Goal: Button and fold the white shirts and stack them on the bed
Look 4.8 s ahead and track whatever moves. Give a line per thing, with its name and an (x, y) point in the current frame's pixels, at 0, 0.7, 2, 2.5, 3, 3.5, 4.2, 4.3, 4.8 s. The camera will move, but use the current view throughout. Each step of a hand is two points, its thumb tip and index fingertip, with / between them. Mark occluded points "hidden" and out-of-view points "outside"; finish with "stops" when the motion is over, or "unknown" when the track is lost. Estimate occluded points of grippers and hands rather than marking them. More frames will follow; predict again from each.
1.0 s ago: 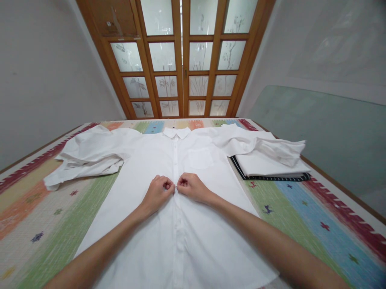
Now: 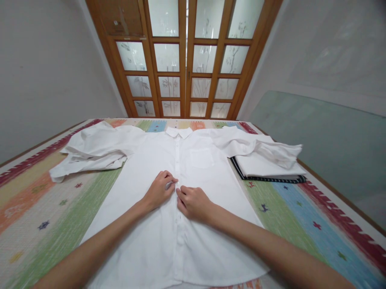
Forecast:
left hand: (173, 183)/(178, 184) (175, 188)/(180, 186) (168, 218)/(171, 222) (174, 223)/(176, 224) (176, 222)/(176, 221) (179, 223)/(173, 217) (181, 223)/(171, 217) (183, 223)/(172, 219) (179, 221)/(175, 229)
right hand: (178, 200)/(178, 197) (175, 229)/(177, 220) (188, 225)/(184, 226) (187, 224)/(184, 223) (186, 223)/(182, 222) (187, 222)/(181, 220) (184, 219)/(180, 221) stops

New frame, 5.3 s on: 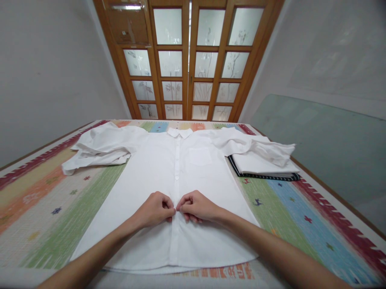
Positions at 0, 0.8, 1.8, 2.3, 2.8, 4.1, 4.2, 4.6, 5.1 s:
left hand: (173, 212)/(172, 219) (174, 213)/(171, 217) (172, 210)/(172, 214) (169, 215)/(172, 211) (172, 215)/(174, 218) (180, 167)/(179, 159) (180, 167)/(180, 159) (179, 166)/(180, 158) (163, 190)/(164, 169)
right hand: (181, 211)/(177, 213) (180, 213)/(179, 215) (181, 215)/(180, 215) (181, 214)/(176, 212) (178, 218)/(179, 220) (186, 245)/(175, 211) (189, 246)/(177, 212) stops

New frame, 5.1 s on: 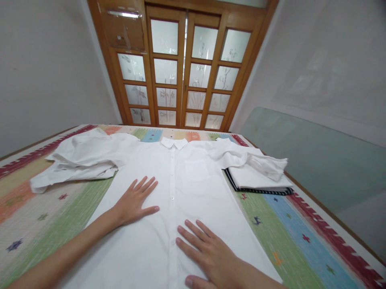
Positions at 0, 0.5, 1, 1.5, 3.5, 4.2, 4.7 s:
left hand: (156, 209)/(158, 183) (136, 223)/(145, 196) (170, 182)/(170, 171) (171, 185)/(173, 175) (144, 164)/(132, 149) (133, 165)/(137, 156) (134, 175)/(141, 169)
right hand: (191, 285)/(177, 243) (236, 179)/(234, 169) (246, 161)/(252, 152) unknown

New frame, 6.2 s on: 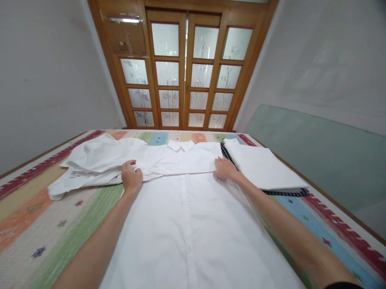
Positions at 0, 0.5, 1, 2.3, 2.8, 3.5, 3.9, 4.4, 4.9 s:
left hand: (136, 170)/(136, 162) (161, 178)/(162, 170) stops
right hand: (216, 172)/(216, 162) (223, 162)/(219, 161) (220, 160)/(218, 161) (226, 178)/(225, 175) (227, 170)/(225, 168) (223, 164)/(221, 163) (222, 163)/(219, 162) (230, 173)/(227, 171) (228, 161)/(228, 163)

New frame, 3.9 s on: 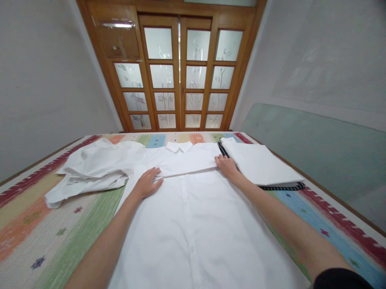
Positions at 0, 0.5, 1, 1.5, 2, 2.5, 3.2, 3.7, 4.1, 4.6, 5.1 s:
right hand: (221, 162)/(218, 161) (228, 171)/(226, 169) (227, 160)/(227, 161) (226, 164)/(222, 160) (226, 163)/(223, 156) (221, 171)/(220, 155) (226, 165)/(222, 163) (225, 167)/(223, 167) (222, 162)/(220, 162) (224, 162)/(222, 161) (226, 164)/(223, 164)

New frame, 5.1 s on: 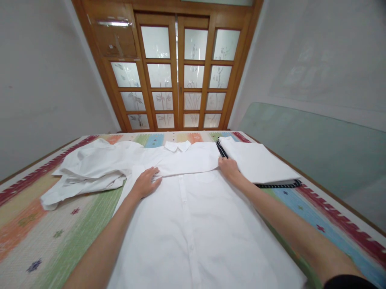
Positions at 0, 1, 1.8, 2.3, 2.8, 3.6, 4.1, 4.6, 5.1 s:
left hand: (160, 179)/(159, 173) (156, 179)/(157, 171) (154, 174)/(154, 168) (153, 160)/(151, 165) (156, 160)/(153, 163) (155, 156)/(157, 156) (166, 165)/(166, 159) (128, 162)/(123, 153) (87, 172)/(77, 180)
right hand: (224, 163)/(221, 163) (214, 174)/(216, 175) (186, 167)/(188, 159) (189, 165)/(188, 162) (189, 165)/(189, 161) (190, 164)/(193, 158) (189, 164)/(192, 158) unknown

